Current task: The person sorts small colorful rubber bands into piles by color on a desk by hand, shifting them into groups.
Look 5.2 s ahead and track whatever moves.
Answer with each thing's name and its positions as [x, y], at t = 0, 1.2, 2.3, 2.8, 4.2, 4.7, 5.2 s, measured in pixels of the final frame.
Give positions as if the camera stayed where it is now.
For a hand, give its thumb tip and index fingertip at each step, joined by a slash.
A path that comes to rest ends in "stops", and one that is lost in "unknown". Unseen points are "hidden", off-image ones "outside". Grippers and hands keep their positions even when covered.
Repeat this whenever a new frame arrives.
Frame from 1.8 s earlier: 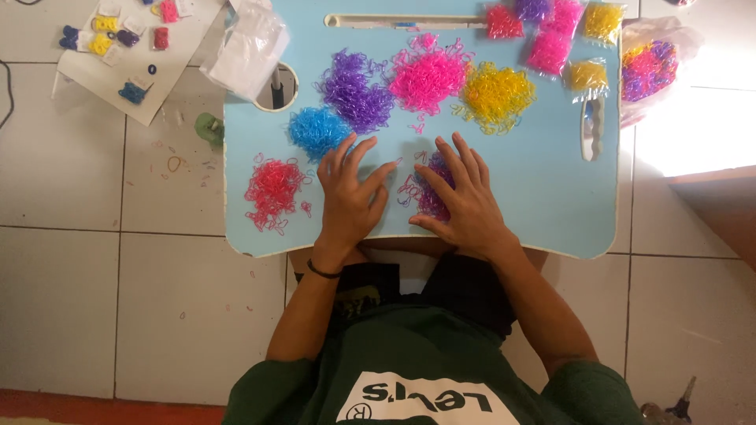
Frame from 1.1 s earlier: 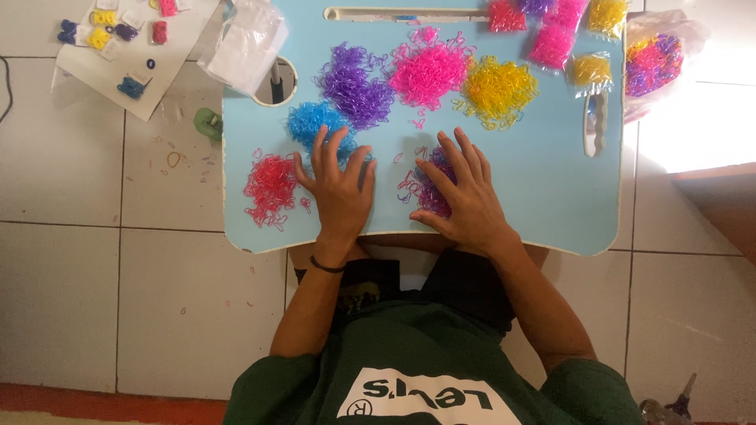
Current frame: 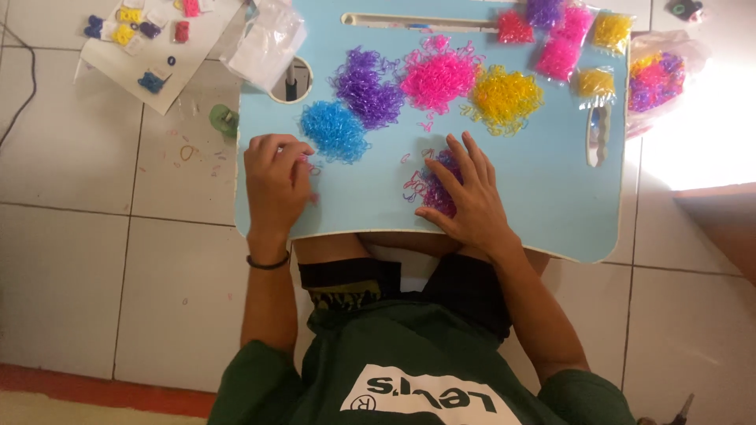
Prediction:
mixed purple, pink and blue rubber band pile: [438, 183] [445, 185] [436, 170] [436, 171] [439, 172] [440, 169] [440, 166]
left hand: [299, 156]/[315, 153] [358, 147]/[367, 142] [409, 170]/[422, 161] [400, 180]/[411, 180] [397, 174]/[415, 170] [403, 175]/[411, 179] [402, 177]/[413, 177]
right hand: [411, 210]/[426, 160] [420, 205]/[437, 160] [421, 188]/[437, 145] [426, 191]/[434, 148] [424, 195]/[435, 148] [424, 198]/[430, 157] [421, 204]/[429, 176]

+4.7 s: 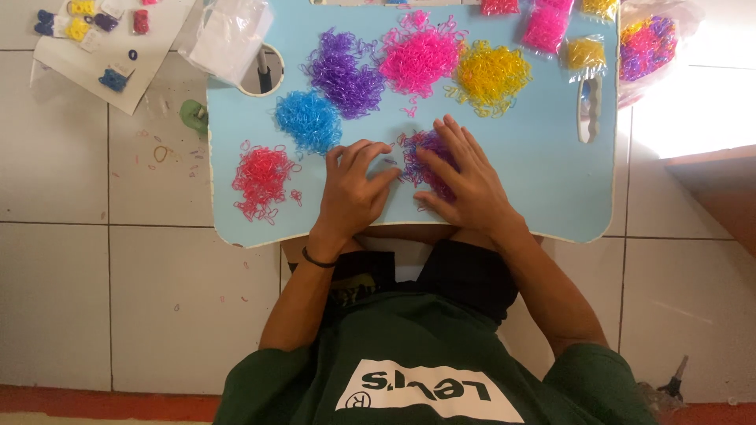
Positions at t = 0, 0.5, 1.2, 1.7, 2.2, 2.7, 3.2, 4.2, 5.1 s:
small blue rubber band: hidden hidden [408, 174] [401, 177] hidden hidden hidden [346, 161] hidden
left hand: [389, 169]/[398, 173] [388, 171]/[399, 170] [391, 174]/[407, 172] [392, 172]/[401, 174] [389, 170]/[398, 169] [388, 171]/[399, 171] [379, 176]/[391, 165] [416, 202]/[415, 174] [398, 152]/[413, 135]
right hand: [412, 192]/[416, 149] [409, 198]/[416, 168] [408, 199]/[414, 171] [405, 204]/[409, 174] [405, 209]/[408, 175] [407, 207]/[410, 168] [407, 205]/[411, 168] [427, 180]/[447, 138] [437, 165]/[440, 130]

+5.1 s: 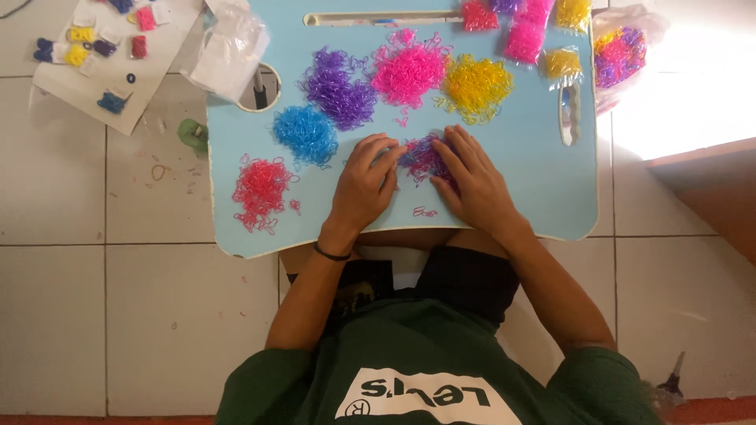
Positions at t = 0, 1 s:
right hand: [432, 173]/[433, 140] [412, 186]/[419, 152]

